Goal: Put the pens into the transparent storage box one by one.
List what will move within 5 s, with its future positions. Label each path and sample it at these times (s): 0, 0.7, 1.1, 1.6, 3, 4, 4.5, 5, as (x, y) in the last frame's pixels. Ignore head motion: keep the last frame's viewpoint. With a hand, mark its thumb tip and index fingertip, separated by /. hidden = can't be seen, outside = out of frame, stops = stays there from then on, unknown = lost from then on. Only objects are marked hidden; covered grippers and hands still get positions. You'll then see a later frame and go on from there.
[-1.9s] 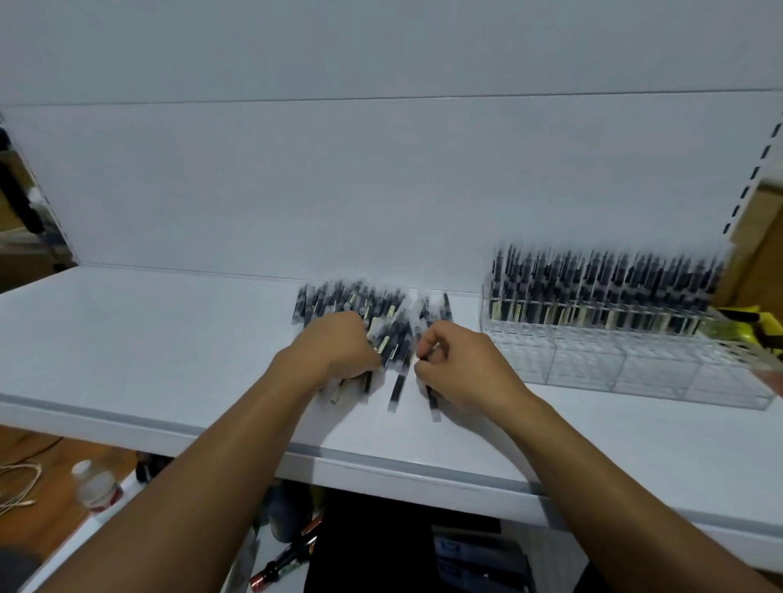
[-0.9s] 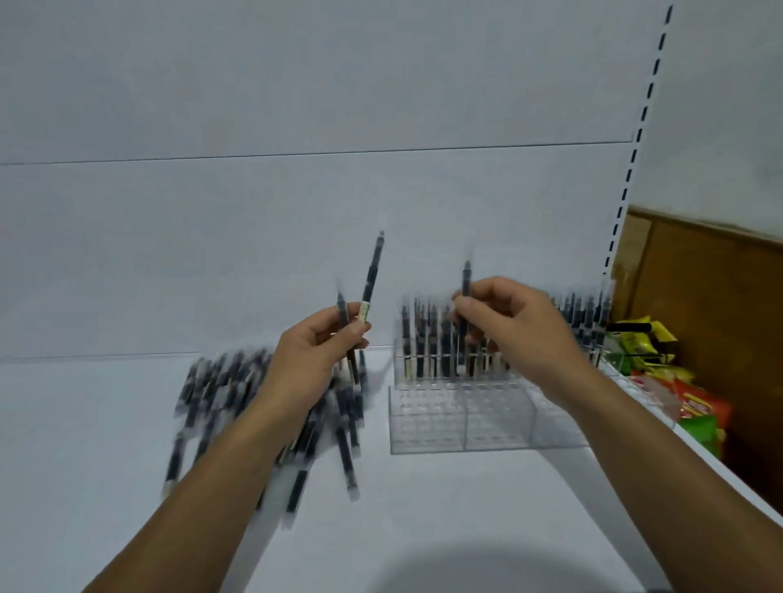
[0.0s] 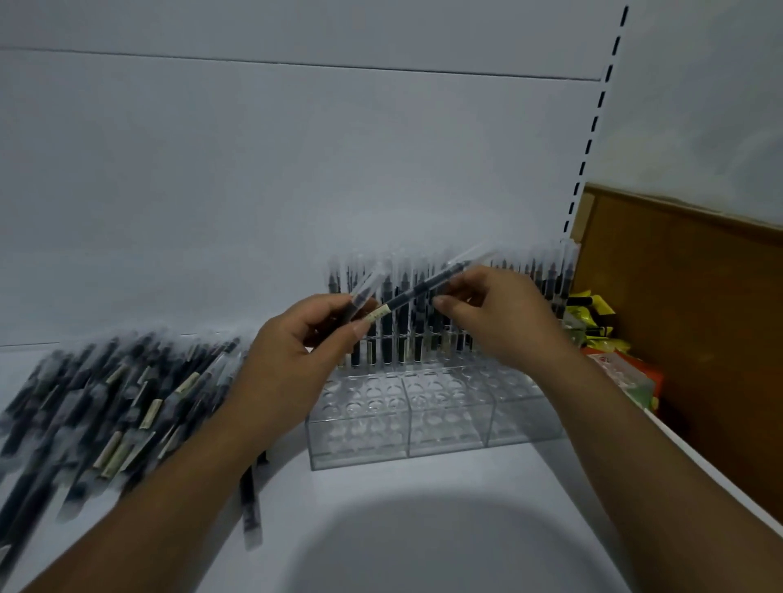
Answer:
black pen with clear cap: (422, 287) (433, 296) (454, 266) (477, 268) hidden hidden hidden hidden
black pen with clear cap: (349, 312) (353, 311) (354, 323) (366, 330) (500, 251) (466, 311) hidden hidden
left hand: (366, 325)/(374, 301) (369, 327)/(377, 301) (374, 333)/(386, 313) (385, 347)/(398, 320) (390, 356)/(405, 338) (381, 340)/(395, 333) (277, 292)/(293, 285) (67, 434)/(59, 394)
right hand: (432, 293)/(436, 292) (436, 306)/(444, 307) (459, 254)/(445, 256) (461, 259)/(475, 275) (548, 197)/(544, 215) (453, 270)/(479, 296) (289, 321)/(296, 313) (63, 476)/(118, 392)

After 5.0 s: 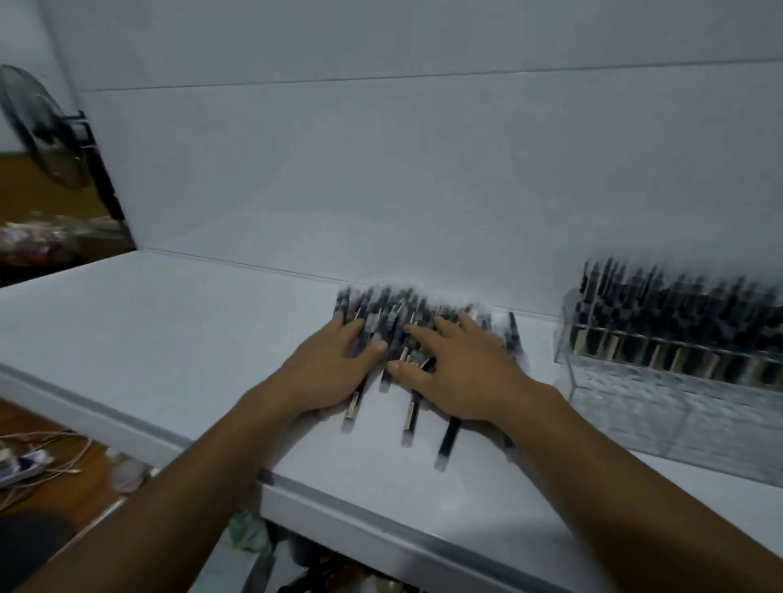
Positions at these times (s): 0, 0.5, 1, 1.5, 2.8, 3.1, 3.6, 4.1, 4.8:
black pen with clear cap: hidden hidden hidden (436, 332) (731, 269) outside outside outside hidden
black pen with clear cap: hidden hidden hidden hidden (615, 190) outside outside outside outside
black pen with clear cap: hidden hidden hidden hidden (557, 245) (739, 259) (772, 276) (757, 277) (764, 284)
left hand: (385, 337)/(372, 312) (376, 341)/(366, 313) (380, 324)/(361, 316) (388, 314)/(370, 320) (580, 228)/(586, 236) (775, 254)/outside outside outside outside
right hand: (386, 362)/(405, 321) (419, 346)/(414, 342) (422, 343)/(415, 318) (433, 326)/(430, 299) (749, 207)/(769, 206) outside outside outside outside

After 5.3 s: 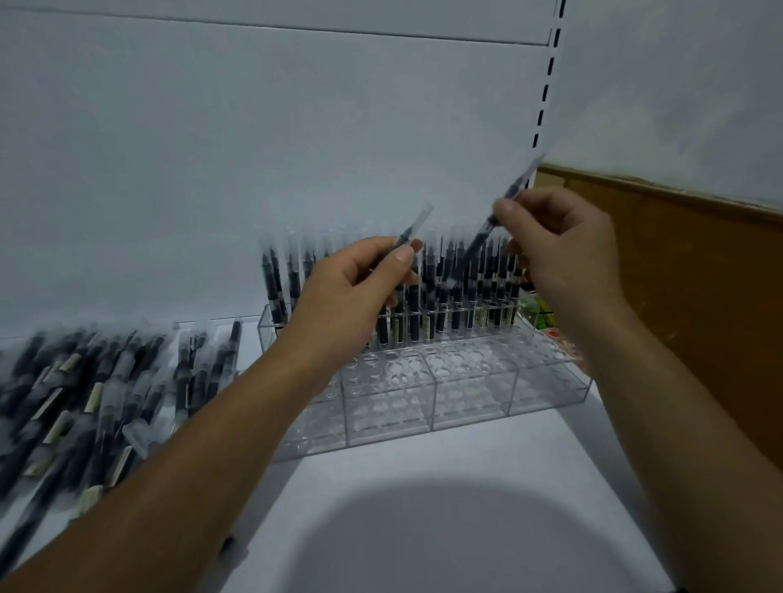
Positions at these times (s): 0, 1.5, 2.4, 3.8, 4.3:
black pen with clear cap: (391, 257) (462, 245) (485, 245) hidden hidden
left hand: (404, 248)/(420, 240) (456, 311)/(447, 295) (462, 332)/(455, 318) outside/(9, 392) outside
right hand: (502, 202)/(502, 202) (500, 191)/(499, 196) (495, 200)/(506, 197) (80, 427)/(130, 398) (125, 502)/(156, 483)

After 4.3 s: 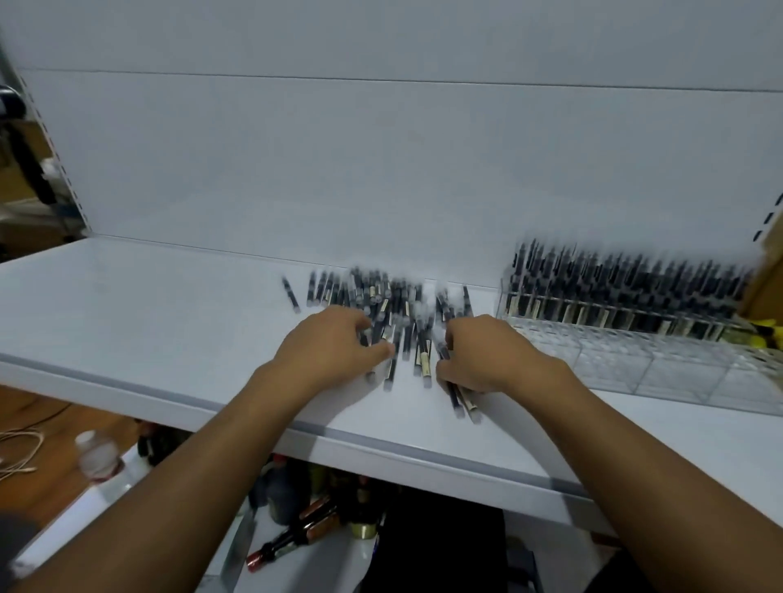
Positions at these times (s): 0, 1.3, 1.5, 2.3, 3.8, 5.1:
black pen with clear cap: hidden (445, 338) (447, 337) (549, 282) (725, 266) hidden
black pen with clear cap: hidden hidden hidden (480, 284) (688, 266) (692, 264)
black pen with clear cap: hidden (388, 315) (403, 334) (476, 265) (652, 257) (657, 256)
left hand: (395, 341)/(372, 328) (387, 327)/(381, 332) (425, 338)/(396, 350) (486, 265)/(485, 284) (663, 269)/(665, 275) (665, 268)/(669, 274)
right hand: (446, 365)/(458, 361) (438, 312)/(444, 311) (438, 310)/(445, 312) (545, 253)/(550, 257) (722, 257)/(727, 258) (686, 278)/(677, 280)

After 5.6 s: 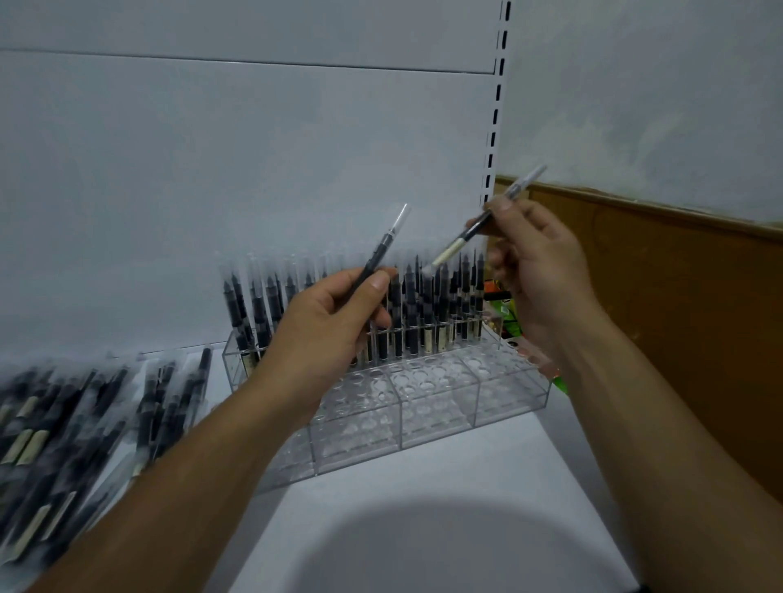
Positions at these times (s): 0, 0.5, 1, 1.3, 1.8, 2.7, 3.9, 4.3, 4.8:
black pen with clear cap: (483, 220) (466, 264) hidden hidden hidden hidden hidden hidden hidden
black pen with clear cap: (373, 262) (397, 278) (398, 280) (405, 282) (463, 249) (477, 296) hidden hidden hidden
left hand: (381, 272)/(397, 268) (388, 282)/(411, 293) (389, 285)/(413, 294) (394, 288)/(413, 296) (437, 334)/(431, 299) (452, 354)/(445, 335) outside outside outside
right hand: (493, 205)/(487, 215) (459, 249)/(464, 256) (447, 292)/(462, 300) (450, 290)/(470, 301) (480, 216)/(473, 226) (458, 274)/(472, 288) outside outside outside

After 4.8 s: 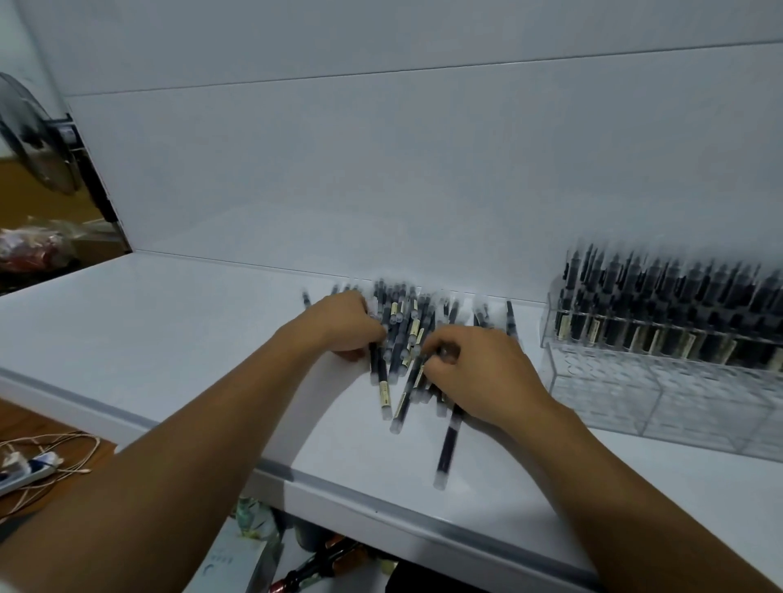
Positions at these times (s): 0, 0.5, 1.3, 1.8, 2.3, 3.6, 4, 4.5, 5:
black pen with clear cap: hidden (445, 322) outside outside outside outside stops
black pen with clear cap: hidden (353, 317) (703, 239) outside outside outside (736, 251) (601, 259) (610, 282)
black pen with clear cap: hidden hidden (643, 281) (716, 321) (720, 321) (717, 311) (654, 285) (509, 267) (518, 275)
left hand: (379, 332)/(372, 330) (360, 313)/(363, 314) (677, 257)/(703, 259) (749, 301)/outside (757, 299)/outside (765, 274)/outside (702, 265)/(730, 259) (533, 237)/(552, 223) (543, 252)/(560, 237)
right hand: (429, 354)/(415, 349) (432, 335)/(441, 315) outside outside outside outside (739, 226)/(713, 244) (596, 257)/(604, 256) (596, 284)/(611, 283)

